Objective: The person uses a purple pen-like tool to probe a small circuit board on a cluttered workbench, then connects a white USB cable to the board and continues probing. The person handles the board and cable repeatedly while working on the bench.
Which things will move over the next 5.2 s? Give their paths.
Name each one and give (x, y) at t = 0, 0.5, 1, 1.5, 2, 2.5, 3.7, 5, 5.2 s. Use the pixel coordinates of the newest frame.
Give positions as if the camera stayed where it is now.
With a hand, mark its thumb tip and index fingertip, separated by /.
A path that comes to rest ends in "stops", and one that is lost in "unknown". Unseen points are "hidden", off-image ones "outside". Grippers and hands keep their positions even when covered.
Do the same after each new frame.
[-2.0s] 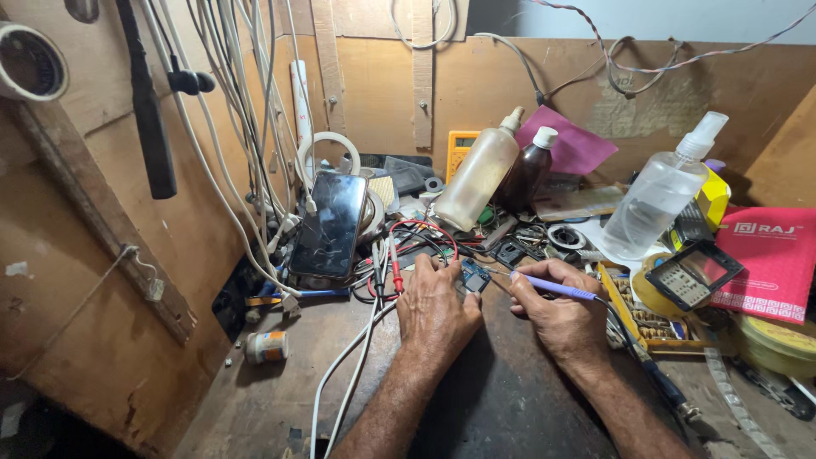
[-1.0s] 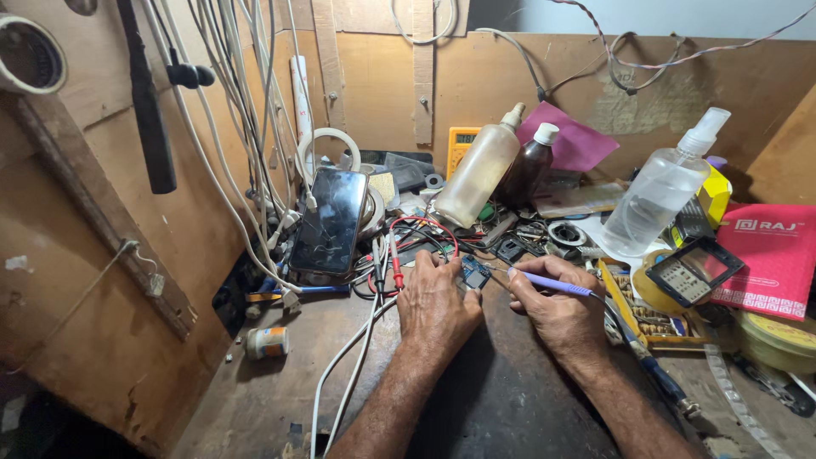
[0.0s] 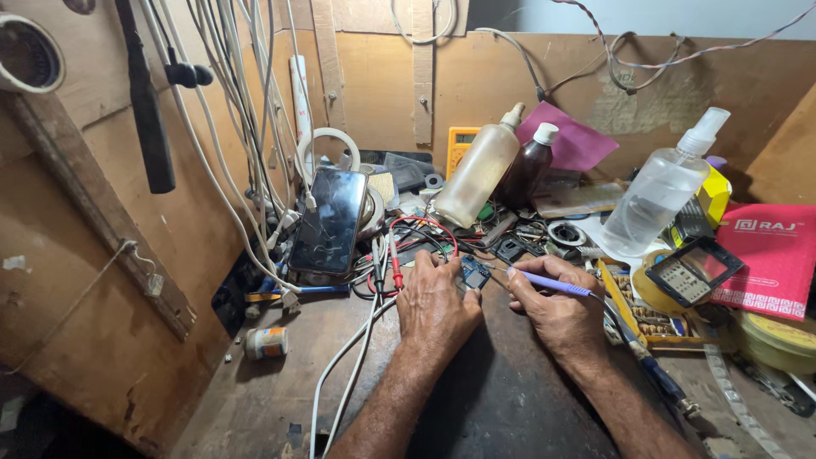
purple pen-like soldering tool: (551, 283) (548, 284) (549, 283) (549, 283) (547, 284) (545, 282) (548, 284) outside outside
left hand: (476, 296)/(456, 265) (475, 295)/(456, 265) (475, 297)/(456, 265) (477, 296)/(456, 265) (475, 296)/(455, 264) (474, 294)/(454, 264) (475, 297)/(455, 267) (485, 288)/(465, 248) (483, 287)/(461, 247)
right hand: (511, 273)/(512, 272) (509, 273)/(511, 272) (510, 273)/(511, 272) (510, 273)/(510, 272) (509, 274)/(510, 272) (508, 273)/(509, 270) (509, 273)/(509, 272) outside outside

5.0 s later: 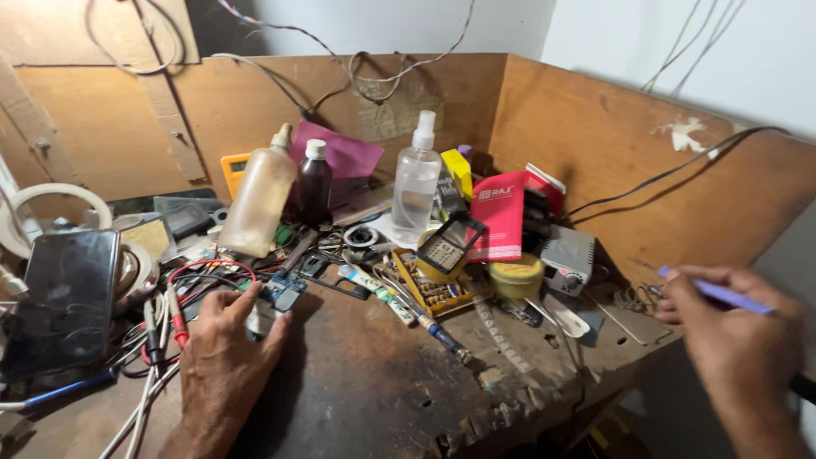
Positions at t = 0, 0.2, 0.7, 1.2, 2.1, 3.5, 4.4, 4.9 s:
purple pen-like soldering tool: (714, 291) (677, 303) (628, 297) (610, 281) hidden hidden hidden hidden
small phone circuit board: (270, 306) (269, 300) (269, 306) (273, 305) (283, 301) (289, 334) (284, 332) (273, 340)
white USB cable: (144, 405) (144, 405) (144, 405) (144, 405) (144, 405) (133, 354) outside outside
left hand: (288, 316)/(258, 282) (285, 316)/(253, 283) (284, 320)/(255, 289) (287, 321)/(259, 290) (292, 316)/(267, 277) (149, 382)/(119, 381) (134, 414)/(123, 419) (158, 389)/(147, 370)
right hand: (678, 272)/(679, 274) (650, 284)/(658, 283) (608, 283)/(626, 285) (599, 271)/(618, 281) (441, 298)/(429, 308) (288, 314)/(312, 279) (291, 315)/(313, 289) (269, 307)/(270, 312)

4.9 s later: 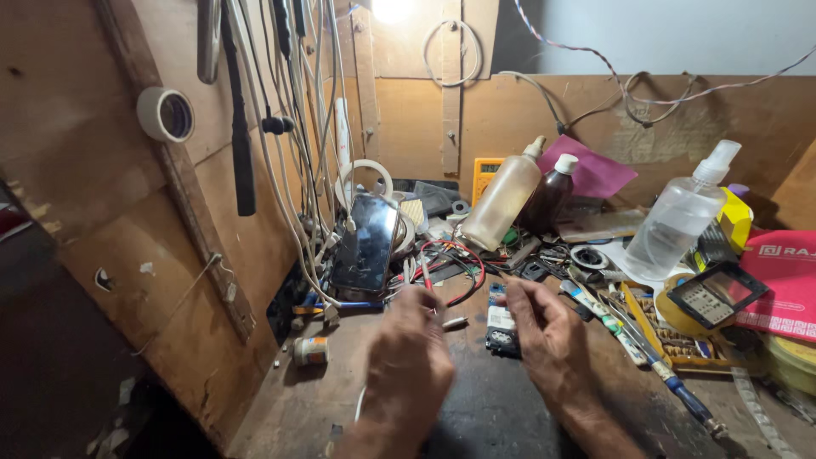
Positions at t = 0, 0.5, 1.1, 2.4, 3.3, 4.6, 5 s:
small phone circuit board: (502, 320) (502, 320) (519, 309) (490, 271) (484, 264) stops
white USB cable: (361, 402) (531, 375) (512, 403) (473, 395) (493, 385) (502, 415) (502, 417)
left hand: (432, 320)/(429, 304) (499, 352)/(489, 352) (533, 341)/(491, 298) (477, 271)/(491, 258) (499, 277)/(497, 276) (491, 280)/(491, 277) (489, 282)/(490, 278)
right hand: (513, 291)/(505, 295) (571, 287)/(540, 299) (566, 302)/(540, 302) (554, 290)/(549, 298) (548, 286)/(534, 287) (523, 301)/(514, 307) (522, 301)/(514, 310)

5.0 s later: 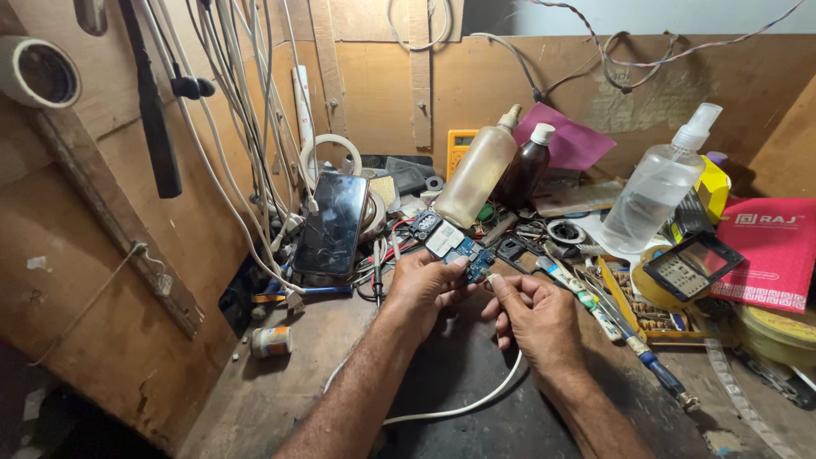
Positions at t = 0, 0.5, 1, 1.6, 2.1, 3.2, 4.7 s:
small phone circuit board: (451, 242) (450, 241) (450, 237) (451, 243) (450, 240) (435, 233) (433, 234)
white USB cable: (474, 405) (475, 410) (472, 408) (470, 402) (471, 404) (489, 371) (482, 372)
left hand: (462, 262)/(464, 257) (462, 261)/(461, 256) (467, 260)/(466, 259) (480, 267)/(469, 272) (482, 269)/(464, 280) (436, 261)/(465, 250) (429, 270)/(461, 253)
right hand: (496, 281)/(488, 291) (491, 283)/(486, 295) (489, 283)/(482, 296) (492, 286)/(490, 279) (492, 284)/(489, 280) (525, 264)/(505, 279) (517, 268)/(499, 289)

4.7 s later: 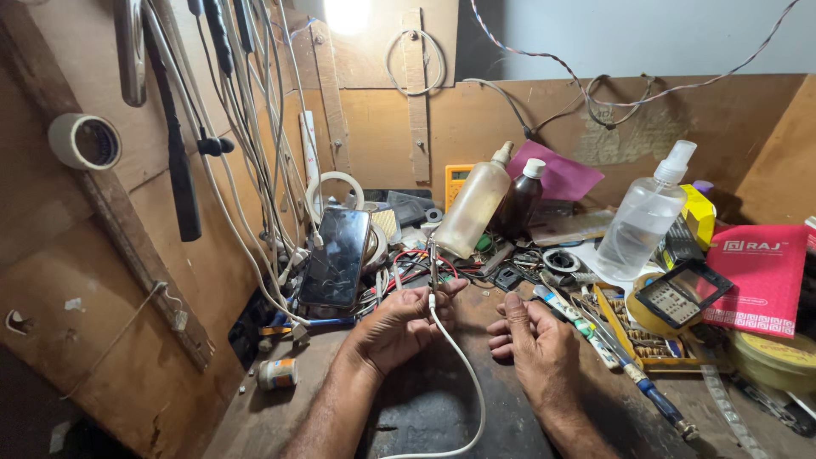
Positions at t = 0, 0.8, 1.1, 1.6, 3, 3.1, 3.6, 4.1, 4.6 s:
small phone circuit board: (432, 265) (436, 261) (455, 267) (457, 262) (460, 271) stops
white USB cable: (482, 400) (506, 405) (498, 436) (490, 434) (485, 441) stops
left hand: (429, 300)/(460, 283) (459, 292)/(453, 278) (480, 299)/(471, 290) (487, 287)/(473, 294) (466, 285)/(481, 280) stops
right hand: (512, 297)/(497, 317) (512, 297)/(488, 311) (492, 312)/(481, 328) (494, 315)/(497, 314) (482, 326)/(492, 313) stops

